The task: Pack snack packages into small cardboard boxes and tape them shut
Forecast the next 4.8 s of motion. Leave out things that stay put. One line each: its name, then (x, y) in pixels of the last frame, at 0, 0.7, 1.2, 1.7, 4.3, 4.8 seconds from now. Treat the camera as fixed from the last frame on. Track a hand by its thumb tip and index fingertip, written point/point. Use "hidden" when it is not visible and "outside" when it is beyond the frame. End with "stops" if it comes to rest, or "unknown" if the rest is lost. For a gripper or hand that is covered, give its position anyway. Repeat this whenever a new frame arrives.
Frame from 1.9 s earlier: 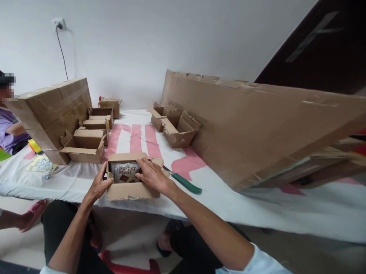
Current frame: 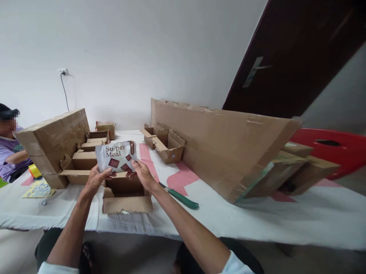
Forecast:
white Super Meal snack packet: (116, 157) (119, 160) (119, 160) (121, 159) (157, 160) (157, 159)
small open cardboard box: (79, 169) (79, 169) (79, 169) (79, 169) hidden (93, 154)
right hand: (130, 159)/(129, 165) (128, 161)/(130, 166) (128, 162)/(129, 166) (126, 164)/(128, 165) (159, 169)/(161, 171) (159, 168)/(162, 170)

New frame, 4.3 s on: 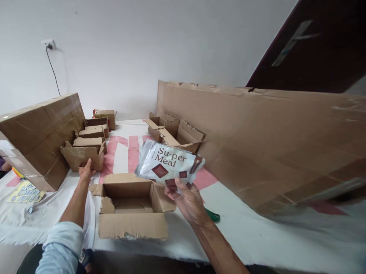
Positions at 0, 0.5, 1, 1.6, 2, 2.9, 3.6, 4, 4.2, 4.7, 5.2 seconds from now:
white Super Meal snack packet: (169, 164) (170, 164) (172, 161) (132, 167) (89, 153) (70, 166) (77, 167) (80, 168) stops
open cardboard box with torn flaps: (132, 205) (132, 205) (132, 205) (132, 205) (132, 205) (131, 203) (132, 204) (128, 203) (128, 203) (127, 196) (119, 198)
right hand: (174, 178)/(173, 177) (175, 177)/(175, 177) (180, 176)/(175, 174) (142, 179)/(142, 176) (119, 177)/(119, 169) (153, 203)/(150, 185) (159, 203)/(154, 183) (156, 203)/(152, 182) (155, 202)/(152, 182) (151, 191)/(147, 178) (142, 182)/(140, 186)

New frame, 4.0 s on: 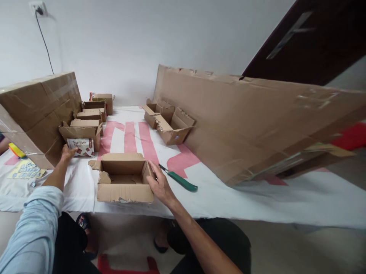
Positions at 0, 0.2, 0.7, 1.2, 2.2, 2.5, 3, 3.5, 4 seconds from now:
open cardboard box with torn flaps: (124, 177) (124, 177) (124, 171) (118, 173) (107, 165) (125, 169) (132, 170) (128, 174) (118, 182)
right hand: (148, 176)/(146, 160) (147, 176)/(145, 160) (144, 166)/(141, 157) (137, 159)/(135, 163) (130, 170)/(127, 159) (138, 166)/(135, 164) (148, 163)/(143, 170) (145, 170)/(141, 175) (137, 193)/(138, 186)

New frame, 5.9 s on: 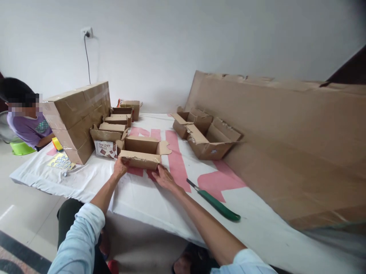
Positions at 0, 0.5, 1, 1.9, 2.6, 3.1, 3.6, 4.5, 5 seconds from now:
small taped-shut cardboard box: hidden hidden hidden hidden (72, 174) (72, 174) (72, 174) (70, 172) (82, 171)
right hand: (154, 172)/(155, 165) (152, 170)/(155, 161) (156, 181)/(153, 174) (106, 238)/(102, 231) (127, 256)/(125, 237) (170, 214)/(171, 226) (172, 211)/(171, 220) (172, 211)/(170, 219) (117, 191)/(117, 193)

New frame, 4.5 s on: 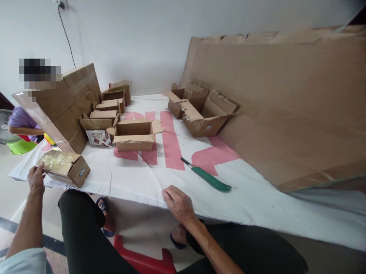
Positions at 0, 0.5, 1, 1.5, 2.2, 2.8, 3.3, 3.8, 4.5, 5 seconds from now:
small taped-shut cardboard box: (65, 167) (76, 165) (77, 166) (78, 166) (133, 174) (141, 175) (144, 177) stops
small blue and white sticker: (82, 173) (82, 173) hidden hidden hidden (103, 181) (100, 202) (103, 193) (104, 190) hidden
left hand: (44, 161)/(41, 167) (62, 163)/(57, 165) (61, 163)/(59, 164) (63, 164)/(61, 164) (117, 187)/(109, 173) (136, 212)/(126, 184) (113, 204)/(116, 199) (118, 192)/(116, 192) stops
right hand: (165, 191)/(164, 198) (111, 179)/(112, 181) (95, 177)/(100, 177) (96, 176)/(100, 177) (155, 181)/(151, 179) unknown

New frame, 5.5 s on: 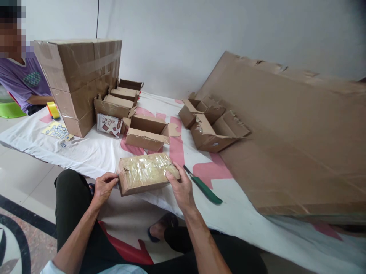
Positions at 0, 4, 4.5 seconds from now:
small taped-shut cardboard box: (147, 173) hidden (136, 171)
left hand: (118, 179)/(118, 178) (40, 145)/(43, 139) (118, 188)/(118, 158)

